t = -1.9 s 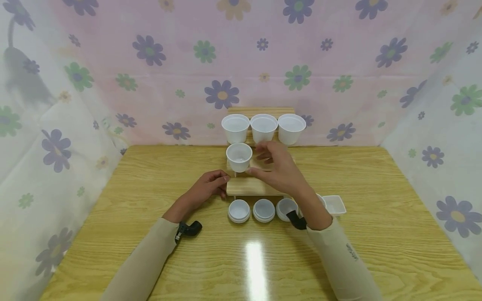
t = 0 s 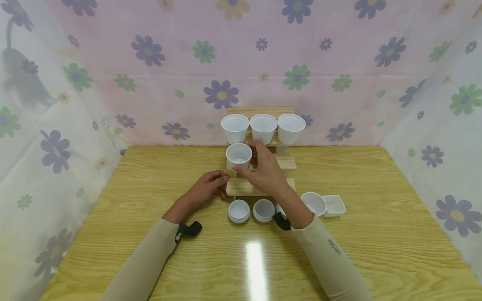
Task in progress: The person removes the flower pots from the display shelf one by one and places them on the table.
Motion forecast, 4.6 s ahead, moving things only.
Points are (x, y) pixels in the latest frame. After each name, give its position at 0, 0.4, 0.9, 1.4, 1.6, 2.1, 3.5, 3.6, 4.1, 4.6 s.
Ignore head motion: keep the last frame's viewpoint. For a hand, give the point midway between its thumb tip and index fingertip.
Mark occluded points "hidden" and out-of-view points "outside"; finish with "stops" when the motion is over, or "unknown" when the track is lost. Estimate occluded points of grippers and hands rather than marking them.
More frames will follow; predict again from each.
white round plastic flower pot: (239, 156) (239, 156) (240, 156) (239, 156) (240, 156) (241, 157) (244, 160) (245, 160) (251, 162) (261, 164)
right hand: (234, 156) (235, 155) (235, 155) (235, 156) (236, 156) (236, 157) (240, 160) (240, 160) (246, 162) (255, 163)

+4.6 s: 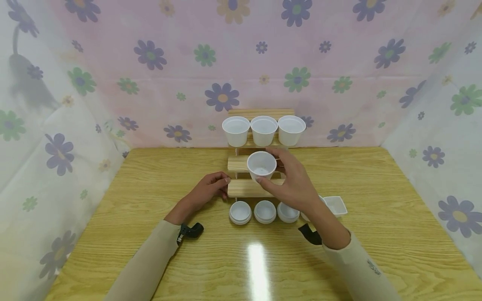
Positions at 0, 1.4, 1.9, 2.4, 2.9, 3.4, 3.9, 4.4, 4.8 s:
white round plastic flower pot: (261, 166) (288, 173) (299, 175) (308, 179) (314, 180) (322, 182) (329, 184) (342, 184) (349, 186)
right hand: (255, 165) (283, 173) (294, 175) (302, 178) (307, 177) (315, 180) (322, 182) (332, 182) (339, 186)

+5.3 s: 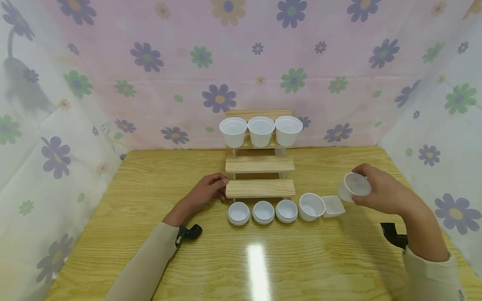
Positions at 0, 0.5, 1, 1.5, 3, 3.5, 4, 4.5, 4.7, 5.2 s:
white round plastic flower pot: (355, 187) (358, 192) (355, 198) stops
right hand: (346, 186) (351, 192) (349, 198) (346, 201) (329, 176) (321, 163) (319, 159) (314, 152) (311, 148) (303, 139)

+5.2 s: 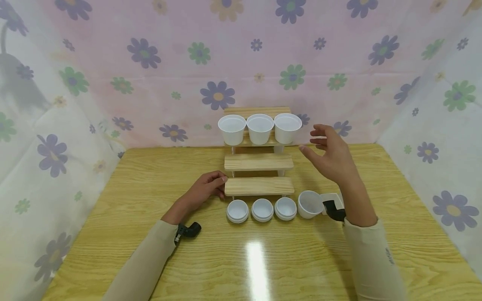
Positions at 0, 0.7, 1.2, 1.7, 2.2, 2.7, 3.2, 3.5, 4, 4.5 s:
right hand: (302, 137) (295, 127) (291, 125) (287, 124) stops

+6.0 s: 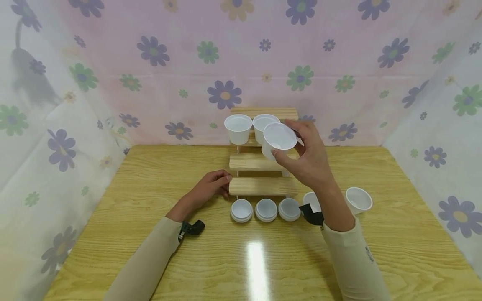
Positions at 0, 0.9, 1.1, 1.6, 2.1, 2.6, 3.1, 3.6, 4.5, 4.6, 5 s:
white round plastic flower pot: (279, 140) (261, 163) (258, 168) (252, 180) (244, 190) (236, 204) (232, 213) (230, 224) (233, 232) stops
right hand: (273, 139) (255, 163) (252, 168) (246, 180) (238, 191) (229, 205) (224, 215) (223, 227) (226, 235) stops

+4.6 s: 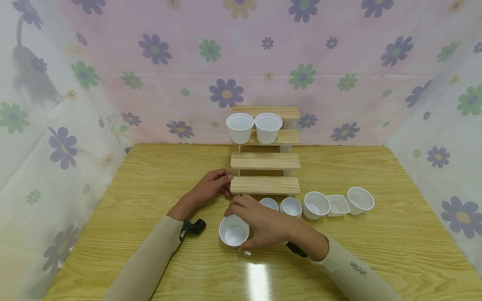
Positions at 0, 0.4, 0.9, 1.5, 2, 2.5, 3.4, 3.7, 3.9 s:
right hand: (227, 234) (228, 233) (226, 228) (230, 209) (237, 192) (243, 176) (254, 146) (260, 134) (263, 129)

